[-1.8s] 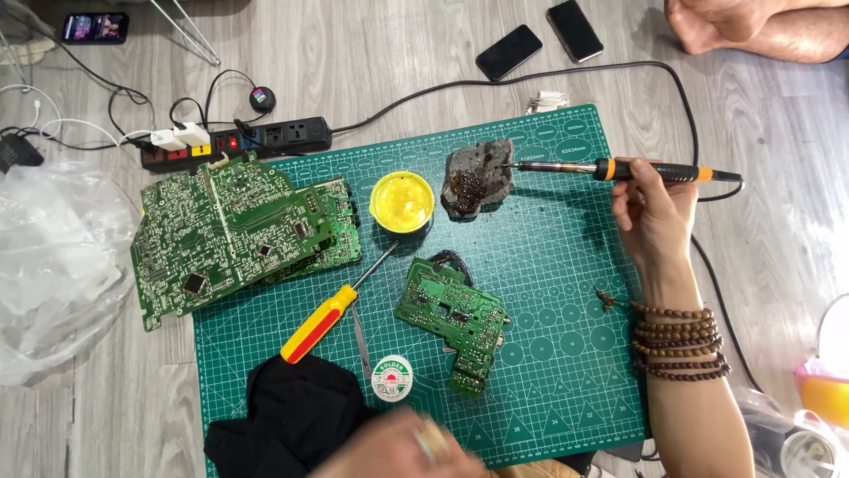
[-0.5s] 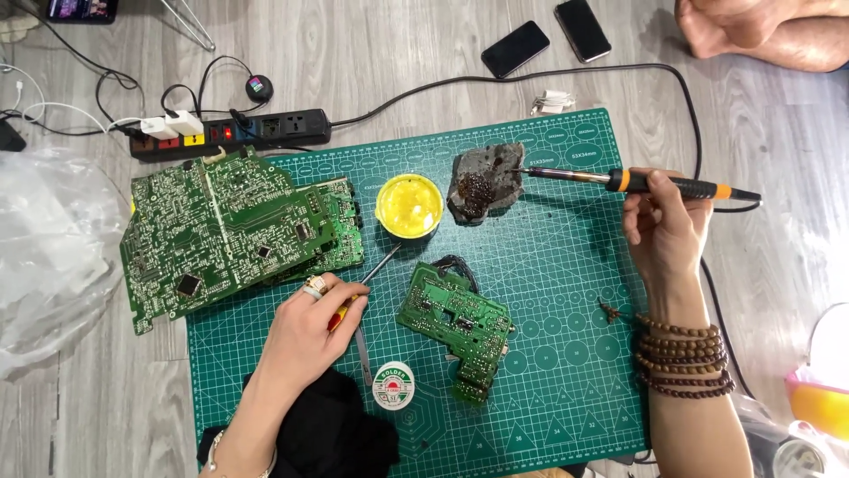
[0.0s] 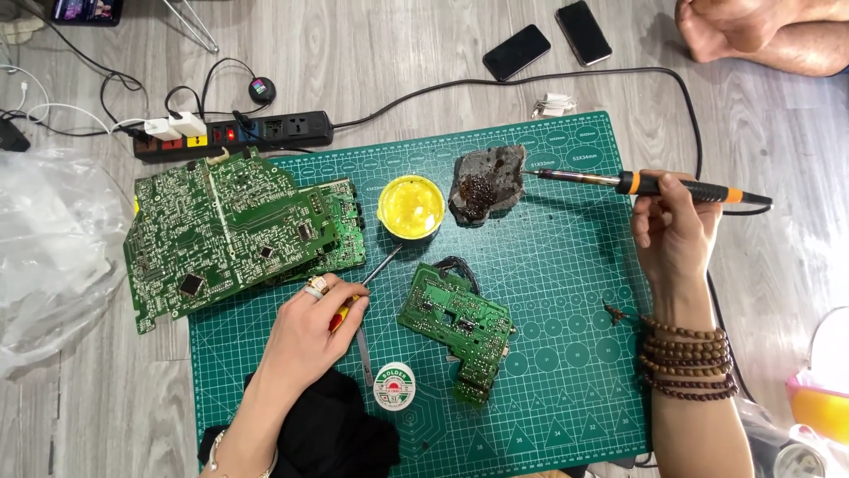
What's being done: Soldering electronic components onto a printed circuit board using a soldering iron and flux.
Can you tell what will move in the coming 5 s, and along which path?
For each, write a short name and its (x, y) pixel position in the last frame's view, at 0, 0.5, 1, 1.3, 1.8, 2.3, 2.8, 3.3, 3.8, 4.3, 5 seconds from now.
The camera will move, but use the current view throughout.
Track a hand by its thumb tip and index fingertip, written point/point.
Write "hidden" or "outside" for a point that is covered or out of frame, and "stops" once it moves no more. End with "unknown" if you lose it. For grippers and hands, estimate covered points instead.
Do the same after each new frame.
black and orange soldering iron: (645, 185) (642, 185) (642, 184) (639, 185) (636, 187) (636, 189) (649, 190) (639, 189) (637, 193) (721, 203) (639, 301)
small green L-shaped circuit board: (459, 323) (459, 323) (459, 323) (459, 323) (459, 323) (459, 323) (459, 323) (459, 323) (459, 323) (459, 323) (475, 330)
left hand: (361, 302)/(363, 295) (360, 300)/(362, 293) (360, 301)/(362, 294) (361, 300)/(363, 293) (360, 301)/(362, 294) (360, 302)/(362, 295) (361, 305)/(363, 297) (361, 306)/(364, 299) (361, 309)/(363, 303) (382, 318)/(385, 308) (468, 304)/(465, 303)
right hand: (669, 176)/(652, 174) (674, 177)/(650, 173) (664, 182)/(645, 168) (658, 191)/(645, 171) (657, 187)/(637, 173) (659, 188)/(639, 176) (672, 187)/(650, 176) (656, 186)/(642, 177) (652, 183)/(639, 181) (743, 192)/(715, 197) (651, 293)/(636, 291)

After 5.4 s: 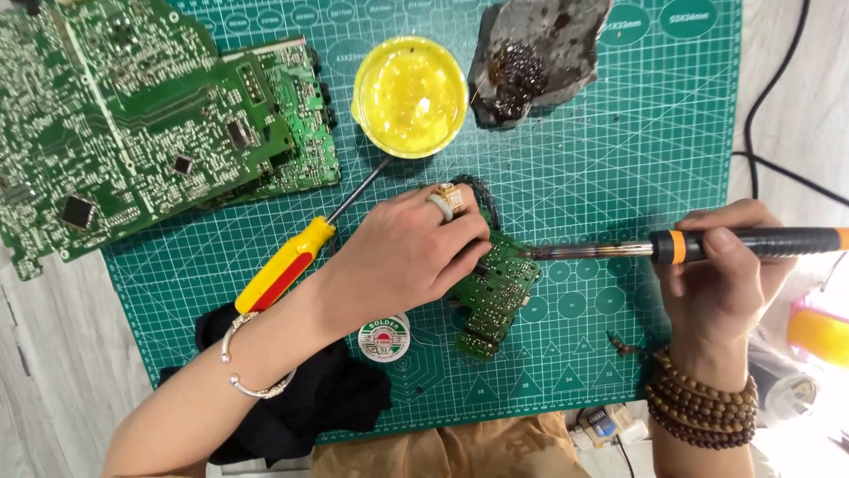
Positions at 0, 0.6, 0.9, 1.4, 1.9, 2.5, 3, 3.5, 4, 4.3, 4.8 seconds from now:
black and orange soldering iron: (692, 246) (691, 251) (688, 249) (706, 249) (711, 245) (710, 248) (715, 248) (699, 248) stops
left hand: (483, 241)/(476, 238) (467, 249)/(480, 239) (465, 249)/(486, 234) (445, 304)/(449, 221) (450, 333)/(446, 226) (444, 300)/(456, 225) (462, 322)/(451, 234) (484, 254)/(478, 249) (482, 253)/(479, 247) stops
right hand: (715, 233)/(700, 231) (727, 233)/(707, 239) (722, 231)/(705, 237) (739, 231)/(718, 239) (744, 228)/(721, 238) (743, 233)/(722, 241) (749, 233)/(726, 239) (733, 231)/(710, 240) stops

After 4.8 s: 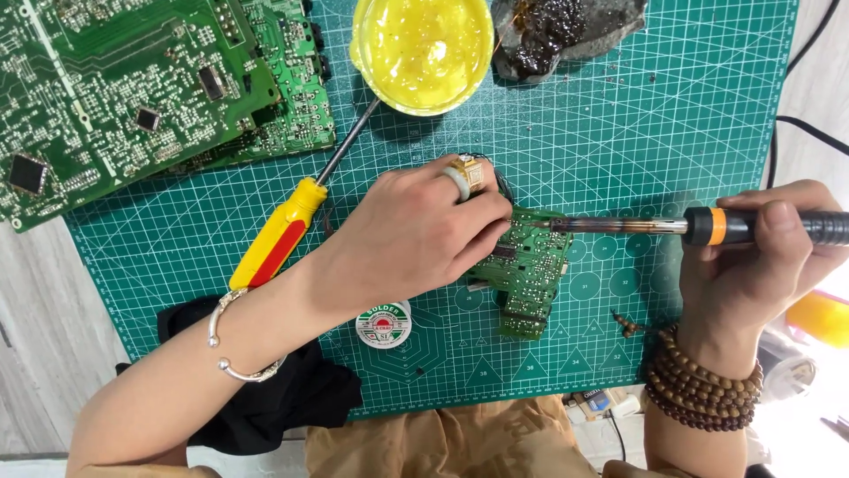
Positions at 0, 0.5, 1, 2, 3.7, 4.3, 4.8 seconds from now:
right hand: (780, 207)/(747, 215) (779, 209)/(749, 212) (778, 210)/(746, 215) (769, 210)/(743, 214) (764, 206)/(741, 212) stops

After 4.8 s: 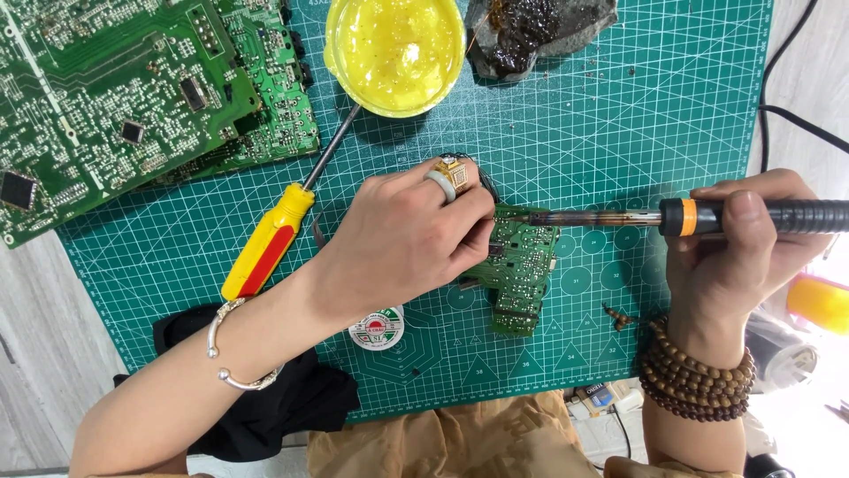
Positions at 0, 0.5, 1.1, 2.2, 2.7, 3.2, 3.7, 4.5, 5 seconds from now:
left hand: (483, 215)/(477, 210) (487, 229)/(497, 206) (481, 235)/(487, 209) (488, 247)/(489, 208) (485, 247)/(490, 208) (487, 247)/(488, 210) (487, 248)/(488, 208) (487, 245)/(486, 210) (497, 269)/(488, 210)

